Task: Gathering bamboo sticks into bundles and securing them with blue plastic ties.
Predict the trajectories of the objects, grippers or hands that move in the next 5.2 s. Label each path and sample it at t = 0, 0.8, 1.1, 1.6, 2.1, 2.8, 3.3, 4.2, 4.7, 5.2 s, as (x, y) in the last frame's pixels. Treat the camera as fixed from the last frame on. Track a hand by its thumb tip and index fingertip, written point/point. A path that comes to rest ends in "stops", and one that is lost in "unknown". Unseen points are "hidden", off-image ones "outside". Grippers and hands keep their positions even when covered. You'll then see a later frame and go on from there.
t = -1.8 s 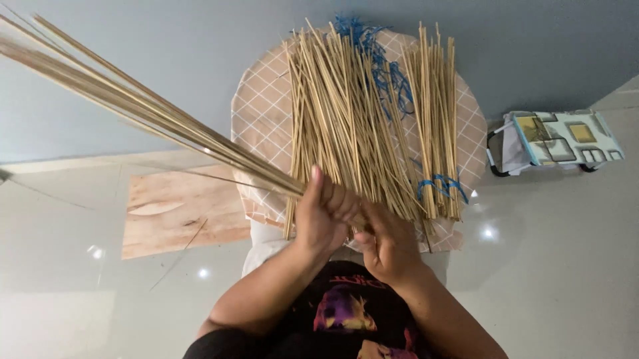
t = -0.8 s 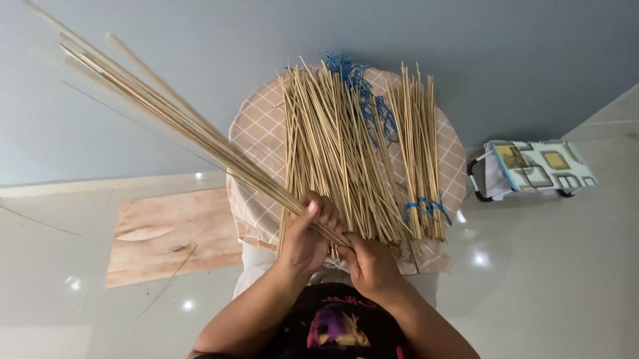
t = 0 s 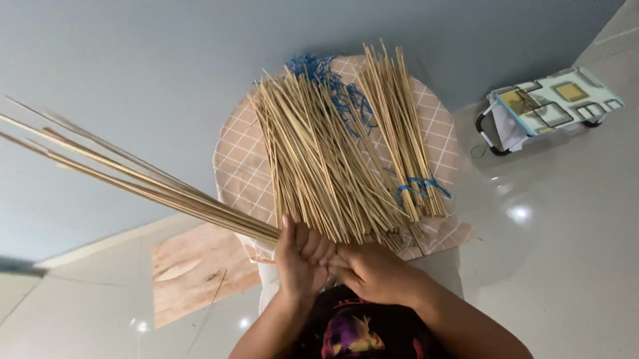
bundle of bamboo sticks: (190, 201) (188, 211) (205, 177) (221, 257) (200, 249) (218, 227) (199, 246) (276, 250) (281, 254) (276, 255)
blue plastic tie: hidden hidden hidden hidden hidden (337, 70) (342, 104) (357, 218) (368, 219) (365, 221)
left hand: (283, 217)/(292, 253) (283, 234)/(289, 254) (269, 231)/(271, 212) (322, 226)/(314, 230) (259, 188)/(251, 202) (266, 185)/(259, 197) (254, 180)/(250, 193) (357, 231)/(355, 213) (353, 227)/(371, 189) (354, 223)/(368, 196)
right hand: (338, 273)/(342, 269) (321, 272)/(321, 271) (333, 252)/(334, 258) (337, 215)/(332, 206) (356, 90)/(356, 95) (341, 66)/(347, 71) unknown

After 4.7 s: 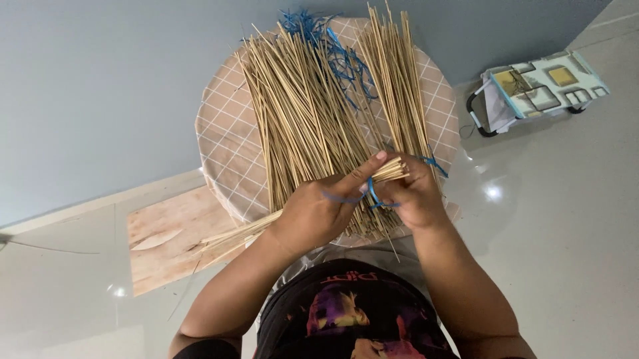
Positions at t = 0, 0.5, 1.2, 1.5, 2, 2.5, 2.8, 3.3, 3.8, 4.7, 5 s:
bundle of bamboo sticks: (280, 217) (274, 217) (266, 230) (273, 238) (267, 239) (254, 204) (267, 164) (311, 120) (338, 118) (340, 120) (345, 124)
blue plastic tie: (370, 185) (368, 187) (360, 202) (361, 204) (378, 221) (379, 218) (387, 217) (378, 206) (359, 207) (359, 184) (357, 188)
left hand: (356, 192)/(378, 153) (357, 188)/(373, 162) (344, 207)/(356, 179) (348, 208)/(367, 178) (371, 234)/(373, 210) (375, 217)/(369, 198) (375, 208)/(383, 197) (364, 211)/(374, 209) (348, 199)/(357, 204) (351, 197)/(351, 196) (348, 199)/(349, 199)
right hand: (381, 181)/(378, 176) (408, 208)/(388, 199) (371, 212)/(366, 199) (380, 223)/(378, 223) (383, 206)/(384, 211) (379, 208)/(381, 210) (381, 202)/(383, 204) (390, 204)/(388, 207) (372, 206)/(371, 207) (375, 190)/(373, 189) (369, 191)/(372, 194)

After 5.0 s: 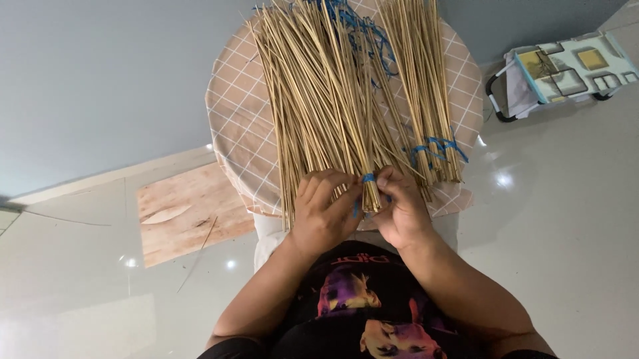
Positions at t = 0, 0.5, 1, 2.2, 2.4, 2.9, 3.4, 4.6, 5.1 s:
bundle of bamboo sticks: (357, 110) (360, 118) (365, 111) (352, 126) (355, 130) (354, 139) (349, 138) (359, 142) (361, 143)
blue plastic tie: (368, 177) (359, 188) (366, 202) (378, 198) (379, 199) (371, 201) (373, 202) (377, 207) (377, 208)
left hand: (359, 189)/(361, 190) (353, 204)/(352, 204) (370, 214)/(372, 186) (368, 201)/(373, 186) (372, 203)/(380, 192) (370, 208)/(373, 205) (359, 203)/(372, 203) (377, 214)/(363, 222) (377, 214)/(373, 200)
right hand: (380, 180)/(382, 183) (364, 194)/(371, 196) (369, 207)/(373, 208) (382, 211)/(386, 169) (380, 204)/(383, 190) (377, 205)/(379, 199) (369, 209)/(367, 198) (382, 203)/(382, 207) (385, 200)/(379, 205)

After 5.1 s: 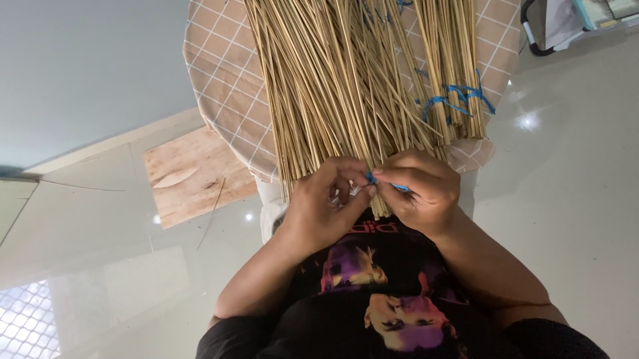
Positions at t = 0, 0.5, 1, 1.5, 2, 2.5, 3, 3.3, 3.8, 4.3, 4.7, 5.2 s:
bundle of bamboo sticks: (351, 105) (347, 107) (350, 113) (357, 112) (353, 114) (351, 109) (332, 107) (309, 103) (107, 74) (145, 69) (99, 127) (365, 43)
blue plastic tie: (371, 178) (368, 179) (373, 184) (379, 183) (371, 185) (372, 172) (355, 197) (346, 218) (228, 147) (239, 143) (256, 185) (419, 166)
left hand: (371, 186)/(366, 170) (361, 180)/(367, 170) (362, 184)/(368, 179) (370, 193)/(373, 179) (364, 180)/(376, 173) (335, 166)/(339, 165) (351, 150)/(370, 151) (348, 171)/(359, 165) (166, 76)/(209, 117) (207, 82)/(216, 119) (212, 120)/(224, 152) (319, 165)/(316, 123)
right hand: (382, 168)/(374, 175) (377, 182)/(373, 179) (381, 191)/(378, 194) (387, 172)/(377, 177) (381, 175)/(373, 179) (405, 174)/(404, 172) (382, 200)/(379, 191) (403, 210)/(379, 208) (408, 204)/(386, 204) (401, 215)/(383, 212) (386, 213)/(376, 190) (425, 167)/(409, 163)

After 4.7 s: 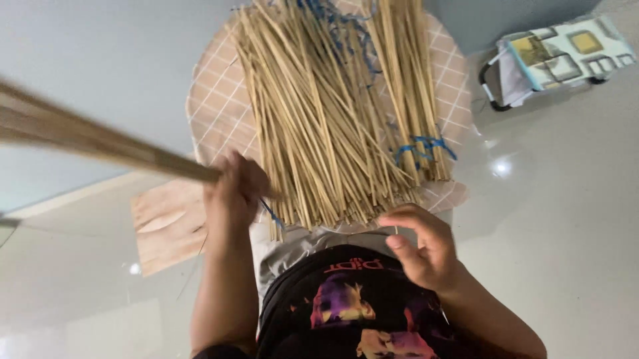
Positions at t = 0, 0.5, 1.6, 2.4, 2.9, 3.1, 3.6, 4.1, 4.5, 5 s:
bundle of bamboo sticks: (135, 153) (369, 93) (411, 95) (405, 88) (396, 93) stops
blue plastic tie: (270, 211) (417, 199) (427, 166) stops
small bunch of bamboo sticks: hidden hidden (279, 149) (239, 142) (277, 124) (292, 130) (326, 130) (319, 123) (565, 103) (513, 32)
left hand: (230, 151)/(238, 180) (328, 195)/(323, 157) (298, 171)/(280, 166) (246, 151)/(256, 160) (298, 175)/(313, 163) (302, 176)/(318, 167) (298, 179)/(320, 169) (334, 201)/(342, 208) (279, 168)/(277, 165) (295, 162)/(282, 162)
right hand: (387, 241)/(377, 220) (421, 200)/(405, 196) (431, 164)/(449, 147) (427, 182)/(436, 167) (331, 233)/(328, 237) (331, 233)/(330, 240) (349, 222)/(336, 208) (343, 230)/(325, 203) (493, 130)/(496, 162) (480, 74)/(476, 103)

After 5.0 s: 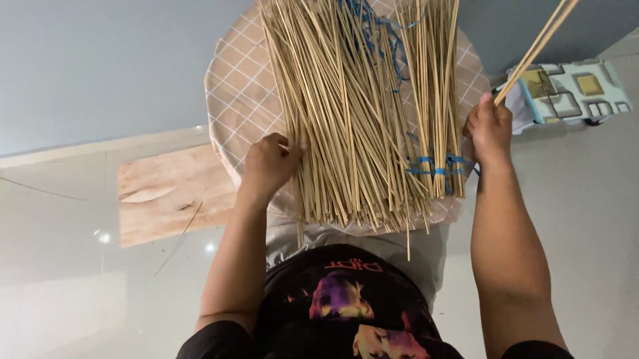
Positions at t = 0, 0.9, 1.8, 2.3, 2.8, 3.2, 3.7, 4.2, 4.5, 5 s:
small bunch of bamboo sticks: (527, 60) (583, 63) (601, 101) (554, 112) (546, 81) (535, 115) (530, 117) (535, 134) (539, 133) (521, 151)
small bunch of bamboo sticks: (294, 135) (254, 113) (251, 59) (412, 104) (376, 86) (417, 120) (371, 133) (376, 176) (346, 168) (311, 129)
left hand: (301, 153)/(287, 151) (258, 135)/(258, 136) (253, 80)/(262, 89) (368, 155)/(365, 167) (350, 165)/(358, 177) (373, 184)/(373, 196) (357, 171)/(367, 191) (367, 226)/(346, 229) (353, 209)/(352, 213) (319, 152)/(351, 144)
right hand: (490, 95)/(482, 122) (529, 92)/(514, 120) (523, 132)/(507, 154) (433, 163)/(411, 137) (437, 152)/(408, 142) (398, 161)/(385, 171) (411, 159)/(395, 165) (438, 165)/(425, 170) (436, 168)/(421, 165) (387, 186)/(378, 193)

